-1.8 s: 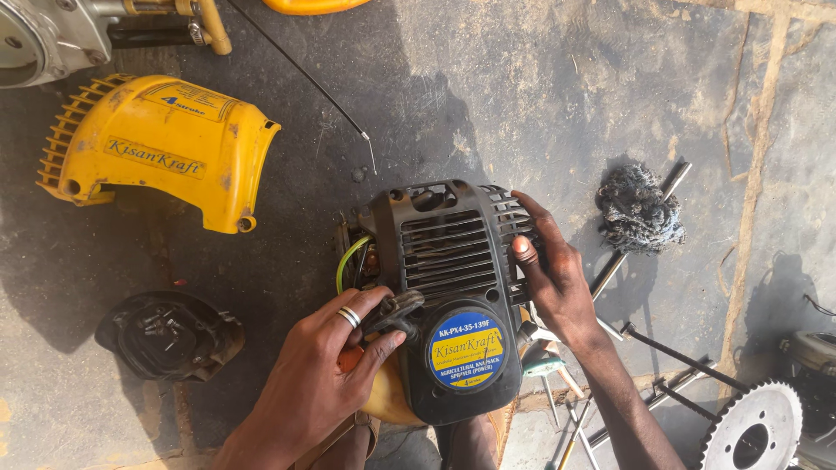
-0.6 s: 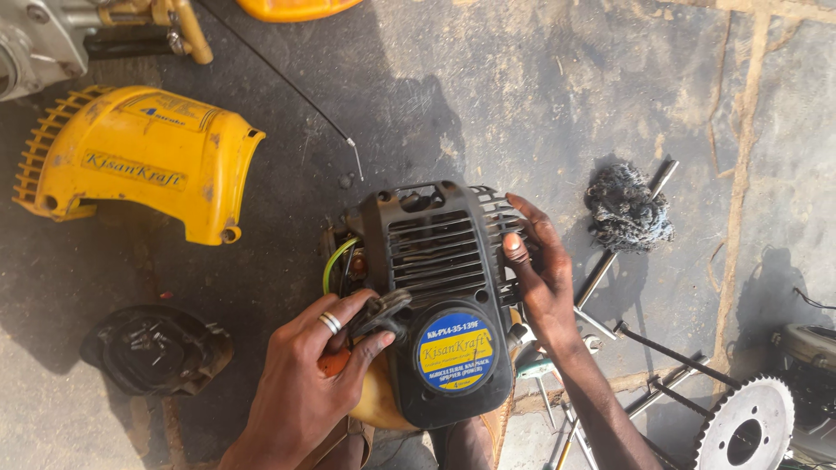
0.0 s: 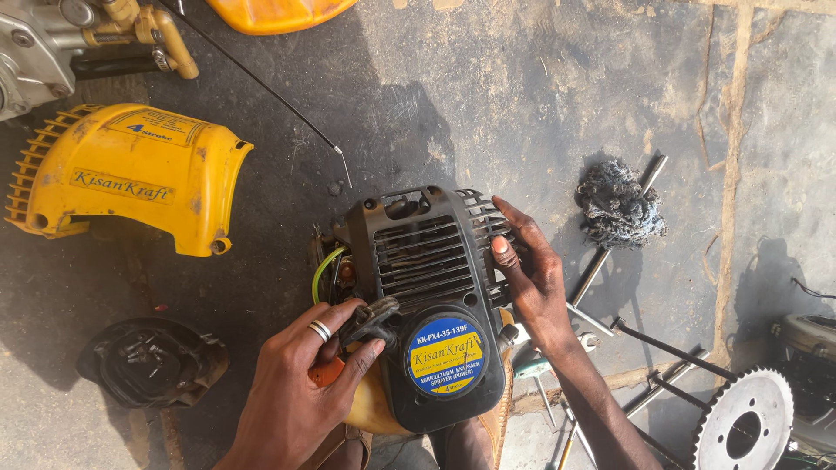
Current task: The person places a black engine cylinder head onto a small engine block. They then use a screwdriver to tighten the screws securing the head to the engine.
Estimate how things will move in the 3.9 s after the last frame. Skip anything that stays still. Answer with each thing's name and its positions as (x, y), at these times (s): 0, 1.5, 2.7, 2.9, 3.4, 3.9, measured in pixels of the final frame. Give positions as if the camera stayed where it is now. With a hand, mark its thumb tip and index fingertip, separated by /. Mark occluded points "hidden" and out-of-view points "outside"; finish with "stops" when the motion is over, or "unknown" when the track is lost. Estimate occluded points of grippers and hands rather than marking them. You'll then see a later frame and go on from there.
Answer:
left hand: (378, 347)/(363, 295) (355, 348)/(334, 303) outside/(444, 444) (464, 452)/(449, 364) (493, 381)/(477, 306) (480, 411)/(476, 299)
right hand: (495, 246)/(497, 204) (512, 243)/(516, 201) outside/(490, 466) (524, 385)/(515, 374) (523, 349)/(521, 335) (510, 342)/(514, 328)

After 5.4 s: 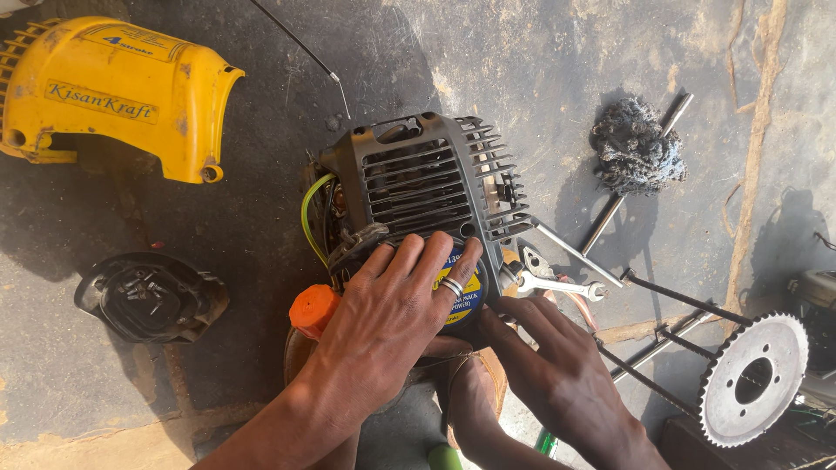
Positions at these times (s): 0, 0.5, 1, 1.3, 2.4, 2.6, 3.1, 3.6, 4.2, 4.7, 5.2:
green T-handle screwdriver: (542, 320) (542, 320) (542, 320) (542, 320) (542, 320) (542, 320) (542, 320) (542, 320) (542, 320) (542, 320) (560, 325)
small metal screw: hidden hidden hidden hidden (464, 341) (460, 336) (429, 335) hidden hidden (421, 328) (421, 328)
left hand: (438, 330)/(466, 239) (453, 347)/(467, 241) (348, 360)/(379, 353) (375, 391)/(394, 379) (414, 407)/(405, 399) (407, 391)/(396, 358) (400, 369)/(396, 341) (406, 376)/(395, 343) (407, 372)/(393, 339) (405, 370)/(391, 350) (412, 369)/(391, 349)
right hand: (503, 350)/(487, 315) (491, 339)/(487, 311) (504, 340)/(503, 314) (484, 371)/(481, 353) (471, 378)/(470, 352) (474, 365)/(468, 343) (448, 361)/(433, 337) (449, 357)/(418, 330) (436, 361)/(410, 323) (622, 296)/(631, 283) (564, 331)/(565, 307)

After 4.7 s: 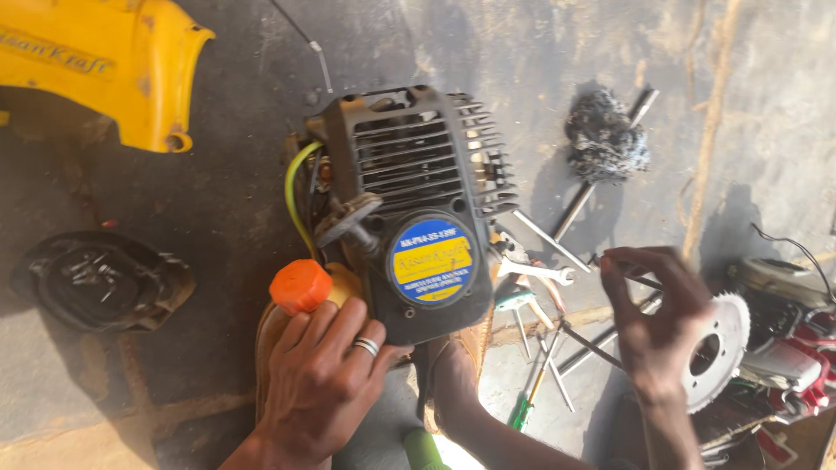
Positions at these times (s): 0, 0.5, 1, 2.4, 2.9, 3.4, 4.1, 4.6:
green T-handle screwdriver: (515, 303) (533, 303) (615, 315) (532, 322) (563, 326) (563, 334) (536, 349) (538, 351)
right hand: (595, 272)/(603, 260) (537, 312)/(538, 288) (597, 289)/(630, 267) (530, 349)/(556, 340) (557, 343)/(539, 271) (577, 334)/(540, 285) (565, 379)/(544, 325) (549, 360)/(529, 301)

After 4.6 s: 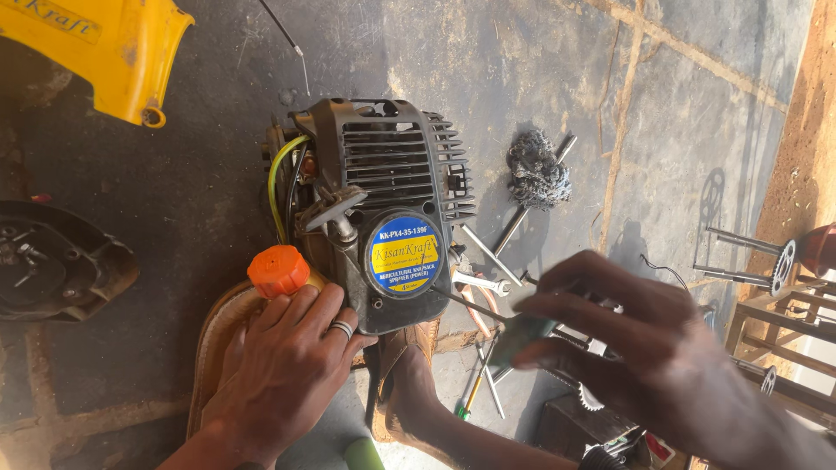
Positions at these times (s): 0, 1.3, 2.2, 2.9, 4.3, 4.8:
green T-handle screwdriver: (519, 334) (533, 314) (530, 323) (560, 322) (462, 406) (468, 365)
right hand: (523, 345)/(511, 292) (528, 342)/(514, 293) (528, 348)/(513, 292) (547, 345)/(529, 270) (453, 434)/(443, 377) (461, 404)/(446, 349)

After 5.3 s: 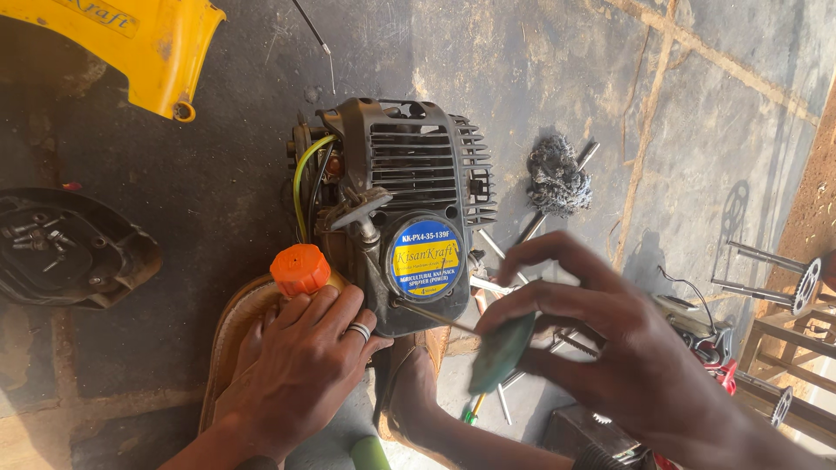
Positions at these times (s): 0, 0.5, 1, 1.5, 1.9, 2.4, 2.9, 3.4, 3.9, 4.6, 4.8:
green T-handle screwdriver: (500, 351) (485, 350) (469, 346) (475, 340) (485, 352) (482, 356) (477, 363) (479, 350) (488, 351) (484, 363) (502, 352)
left hand: (378, 350)/(366, 323) (381, 347)/(367, 322) (418, 360)/(428, 315) (411, 347)/(435, 312) (408, 355)/(438, 315) (414, 344)/(433, 317) (416, 347)/(438, 317) (407, 340)/(431, 315) (398, 337)/(428, 312) (399, 350)/(405, 287) (390, 351)/(389, 269)
right hand: (500, 371)/(486, 326) (511, 390)/(487, 336) (475, 384)/(494, 370) (503, 378)/(516, 365) (504, 389)/(513, 365) (528, 397)/(522, 357) (499, 397)/(507, 370) (505, 387)/(517, 364) (531, 384)/(532, 361) (505, 407)/(506, 346) (495, 420)/(480, 339)

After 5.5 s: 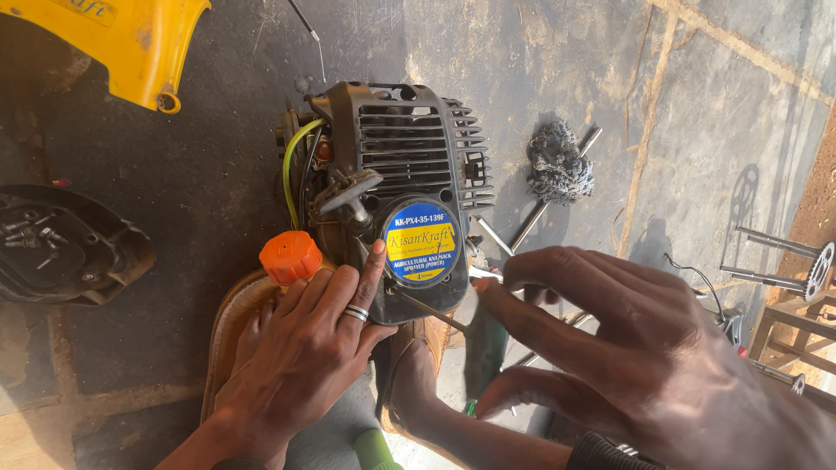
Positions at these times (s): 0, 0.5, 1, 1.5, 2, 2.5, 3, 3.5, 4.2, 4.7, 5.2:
green T-handle screwdriver: (485, 343) (493, 332) (489, 360) (484, 354) (486, 327) (472, 338) (454, 356) (474, 359) (478, 361) (437, 349) hidden
left hand: (389, 333)/(378, 245) (388, 332)/(378, 245) (385, 337)/(379, 248) (384, 334)/(378, 246) (383, 335)/(376, 248) (383, 333)/(376, 250) (381, 334)/(376, 248) (384, 333)/(376, 248) (383, 339)/(377, 253) (360, 330)/(380, 282) (353, 310)/(378, 301)
right hand: (507, 385)/(483, 313) (497, 356)/(471, 303) (491, 400)/(472, 308) (479, 384)/(454, 327) (483, 376)/(453, 324) (463, 357)/(439, 319) (470, 382)/(445, 303) (478, 404)/(457, 312) (488, 396)/(475, 332) (500, 358)/(491, 336) (484, 331)/(473, 315)

